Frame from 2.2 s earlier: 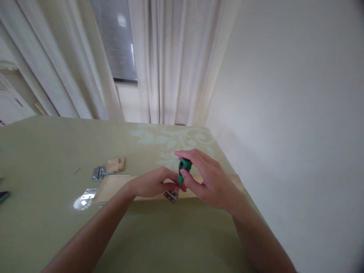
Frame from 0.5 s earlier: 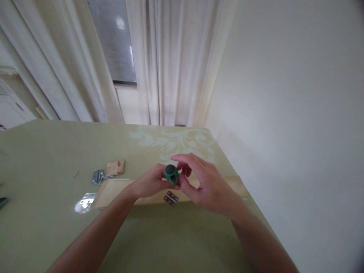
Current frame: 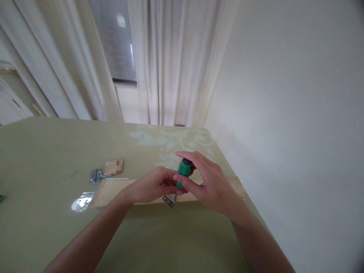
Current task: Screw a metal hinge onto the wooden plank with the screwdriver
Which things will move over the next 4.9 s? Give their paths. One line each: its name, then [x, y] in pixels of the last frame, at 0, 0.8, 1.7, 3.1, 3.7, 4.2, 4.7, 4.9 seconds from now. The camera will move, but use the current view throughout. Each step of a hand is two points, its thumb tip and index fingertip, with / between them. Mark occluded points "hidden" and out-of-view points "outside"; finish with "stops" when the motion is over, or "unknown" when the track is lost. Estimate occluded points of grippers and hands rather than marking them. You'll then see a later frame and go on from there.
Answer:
left hand: [182, 193]/[183, 193] [182, 191]/[181, 192] [178, 192]/[180, 196] [180, 195]/[181, 197] [184, 193]/[176, 191] [180, 189]/[177, 192] [180, 189]/[178, 190] [178, 191]/[177, 194]
right hand: [178, 177]/[176, 157] [176, 176]/[174, 156] [174, 182]/[180, 168] [179, 180]/[177, 159] [178, 178]/[181, 154] [176, 178]/[178, 157] [175, 177]/[178, 158] [175, 179]/[176, 159]

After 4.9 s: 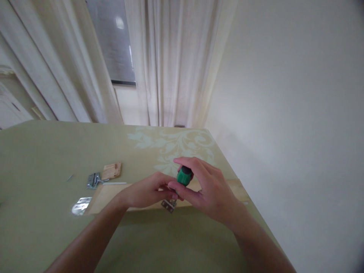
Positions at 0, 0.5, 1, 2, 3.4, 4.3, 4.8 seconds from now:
green and black screwdriver: [183, 178] [181, 179] [184, 176] [207, 166] [220, 166] [215, 166] [212, 167]
small metal hinge: [169, 205] [169, 205] [169, 205] [169, 205] [171, 203] [176, 184] [174, 171]
left hand: [177, 196]/[176, 200] [177, 198]/[178, 202] [177, 200]/[178, 200] [128, 167]/[129, 168] [168, 206]/[172, 210] [178, 185]/[175, 185] [177, 171]/[172, 169]
right hand: [173, 185]/[173, 164] [176, 190]/[173, 161] [176, 183]/[177, 161] [200, 167]/[214, 144] [208, 161]/[226, 144] [204, 164]/[226, 146] [201, 171]/[216, 153]

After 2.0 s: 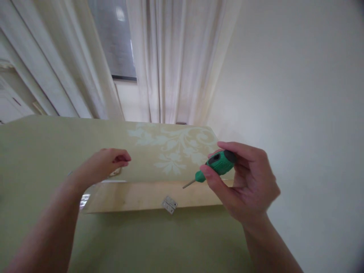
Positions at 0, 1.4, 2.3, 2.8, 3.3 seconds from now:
green and black screwdriver: [212, 167] [226, 168] [221, 168] [218, 169] [216, 163]
small metal hinge: [169, 204] [172, 203] [177, 184] [174, 171] [171, 162]
left hand: [127, 164]/[128, 165] [168, 206]/[172, 210] [179, 186]/[176, 185] [178, 171]/[173, 169] [174, 164]/[169, 162]
right hand: [204, 168]/[220, 143] [213, 162]/[235, 143] [209, 165]/[234, 145] [205, 173]/[223, 154] [210, 170]/[223, 147]

